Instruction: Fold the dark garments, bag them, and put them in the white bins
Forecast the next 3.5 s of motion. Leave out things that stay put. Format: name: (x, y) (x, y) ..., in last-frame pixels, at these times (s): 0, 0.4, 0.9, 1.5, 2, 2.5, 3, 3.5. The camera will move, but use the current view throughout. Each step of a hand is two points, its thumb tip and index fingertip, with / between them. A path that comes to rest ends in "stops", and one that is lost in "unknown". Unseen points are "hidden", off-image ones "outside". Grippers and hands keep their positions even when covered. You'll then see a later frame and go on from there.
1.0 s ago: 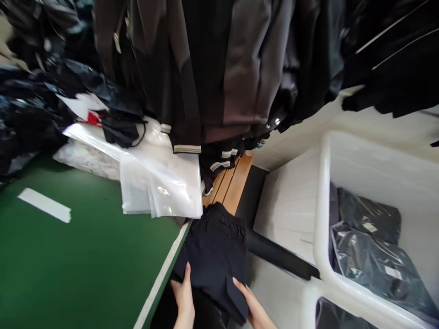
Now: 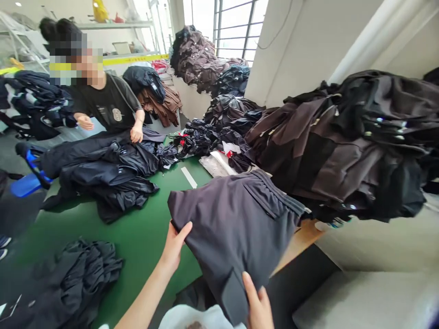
folded dark trousers: (233, 233) (167, 219) (159, 217) (156, 223) (157, 222) (157, 221) (161, 225) (158, 222)
left hand: (190, 222)/(184, 215) (143, 248)/(134, 243) (155, 244)/(147, 235) (188, 215)/(180, 208) (185, 211)/(176, 205) (181, 209)/(175, 204) (172, 209)/(171, 207) (178, 206)/(174, 204)

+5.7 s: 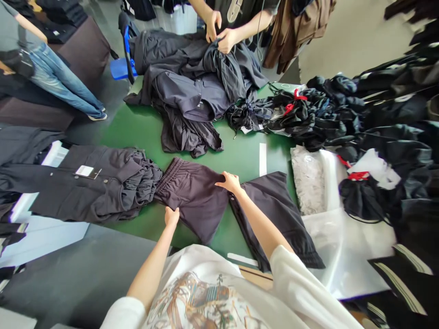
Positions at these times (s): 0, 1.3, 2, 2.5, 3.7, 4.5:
folded dark trousers: (279, 218) (283, 230) (275, 220) (275, 220) (275, 220) (269, 195)
folded dark trousers: (194, 196) (186, 190) (196, 219) (194, 216) (193, 204) (193, 193)
left hand: (176, 208)/(171, 209) (203, 209)/(198, 197) (183, 183)/(176, 180) (178, 184)/(178, 178) (211, 192)/(208, 179) (239, 216)/(241, 204)
right hand: (216, 182)/(220, 176) (236, 212)/(244, 202) (211, 185)/(217, 178) (205, 188)/(206, 181) (211, 228)/(213, 214) (256, 193)/(262, 187)

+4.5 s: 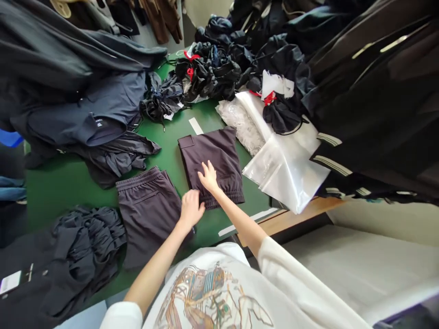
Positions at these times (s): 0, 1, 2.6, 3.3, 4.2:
folded dark trousers: (211, 166) (216, 159) (246, 213) (219, 188) hidden
dark buttoned jacket with tag: (41, 279) (41, 279) (41, 279) (41, 279) (69, 266)
left hand: (200, 202)/(197, 190) (234, 181)/(238, 178) (166, 202)/(193, 206) (204, 215)/(194, 207) outside
right hand: (203, 172)/(205, 163) (240, 190)/(241, 184) (295, 175)/(273, 187) (220, 207)/(220, 192) outside

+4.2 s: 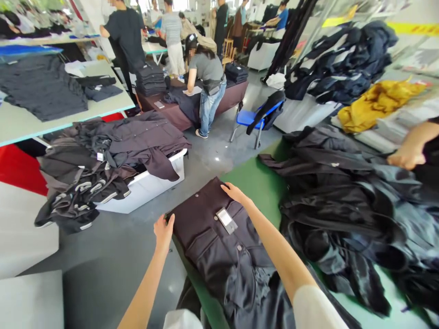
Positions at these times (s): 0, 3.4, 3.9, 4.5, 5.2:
dark buttoned jacket with tag: (223, 239) (226, 226) (260, 273) hidden outside
right hand: (222, 186)/(223, 184) (266, 229)/(264, 224) outside/(411, 325) unknown

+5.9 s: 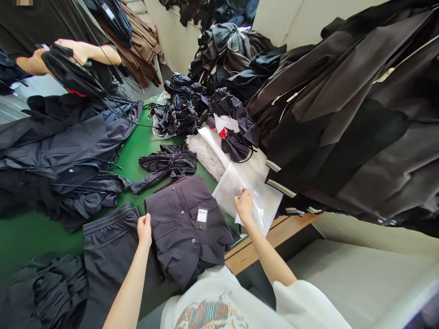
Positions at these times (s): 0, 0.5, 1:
left hand: (149, 214)/(150, 216) (198, 183)/(191, 175) (192, 174)/(190, 174)

